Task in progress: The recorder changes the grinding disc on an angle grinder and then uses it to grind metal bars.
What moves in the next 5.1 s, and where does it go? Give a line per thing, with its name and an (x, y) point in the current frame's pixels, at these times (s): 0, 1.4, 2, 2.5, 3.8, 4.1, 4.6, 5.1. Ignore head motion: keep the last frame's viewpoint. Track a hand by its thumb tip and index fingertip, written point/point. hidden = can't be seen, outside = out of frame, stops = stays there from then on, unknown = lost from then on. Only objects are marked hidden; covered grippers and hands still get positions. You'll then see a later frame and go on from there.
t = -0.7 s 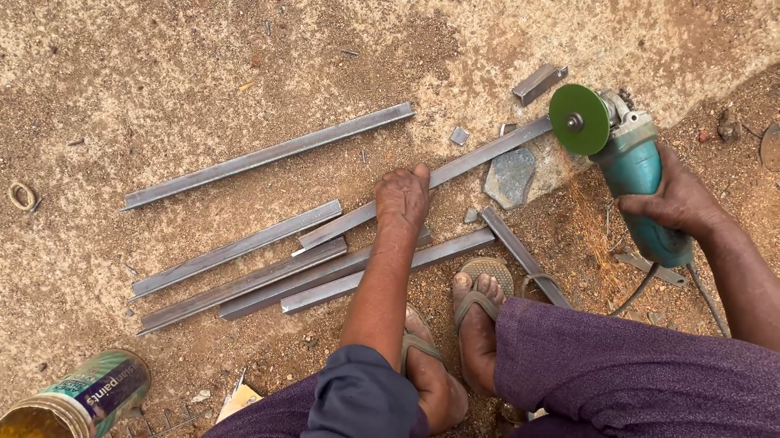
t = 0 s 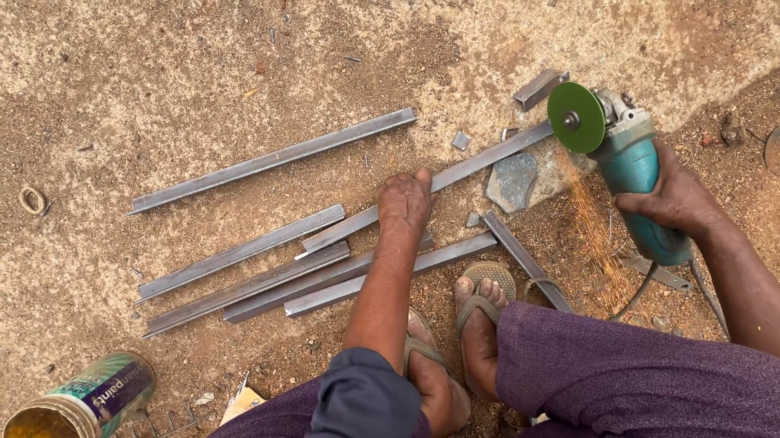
teal angle grinder with green disc: (629, 168) (634, 179) (628, 177) (623, 178) (712, 183) (735, 203) (717, 200) outside
long steel angle bar: (429, 185) (425, 185) (421, 181) (421, 186) (415, 192) (395, 160) (405, 160) (341, 122)
left hand: (431, 195)/(412, 190) (420, 191)/(432, 167) (415, 192)/(425, 164) (413, 198)/(429, 168) (421, 188)/(420, 195) (397, 170)/(397, 153) (421, 153)/(419, 140) (403, 116)/(406, 100)
right hand: (618, 208)/(656, 142) (622, 213)/(652, 155) (618, 215)/(655, 151) (612, 215)/(649, 152) (690, 219)/(704, 181) (722, 226)/(705, 202) (694, 235)/(716, 198) (749, 265)/outside

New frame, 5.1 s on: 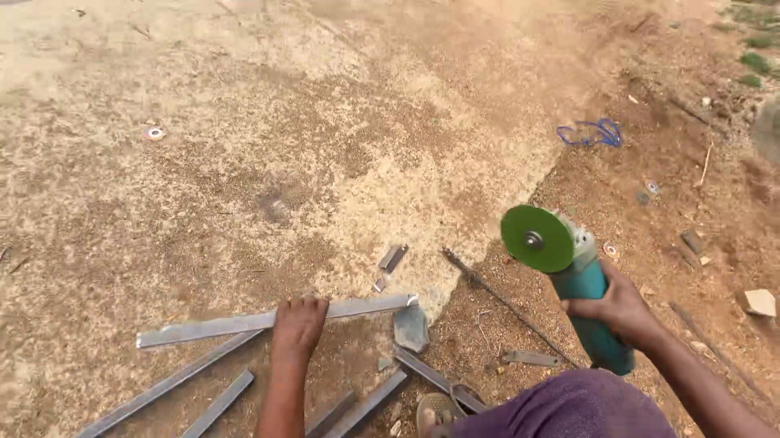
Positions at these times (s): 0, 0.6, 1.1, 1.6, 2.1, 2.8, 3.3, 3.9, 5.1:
teal angle grinder with green disc: (578, 280) (521, 296) (502, 290) (492, 284) (490, 288) (485, 286) (482, 287) (493, 301) (448, 314)
long steel angle bar: (280, 319) (313, 280) (322, 287) (319, 291) (318, 289) (316, 289) (315, 291) (316, 293) (324, 303)
left hand: (325, 298)/(325, 287) (332, 287)/(333, 279) (330, 295)/(334, 283) (339, 298)/(337, 286) (332, 304)/(337, 286) (327, 303)/(332, 287) (325, 304)/(331, 287) (332, 309)/(336, 293) (487, 377)/(486, 355)
right hand: (571, 300)/(587, 258) (534, 327)/(525, 280) (518, 316)/(503, 278) (509, 310)/(496, 274) (508, 314)/(494, 276) (501, 312)/(488, 275) (499, 311)/(486, 275) (506, 327)/(496, 289) (457, 327)/(444, 332)

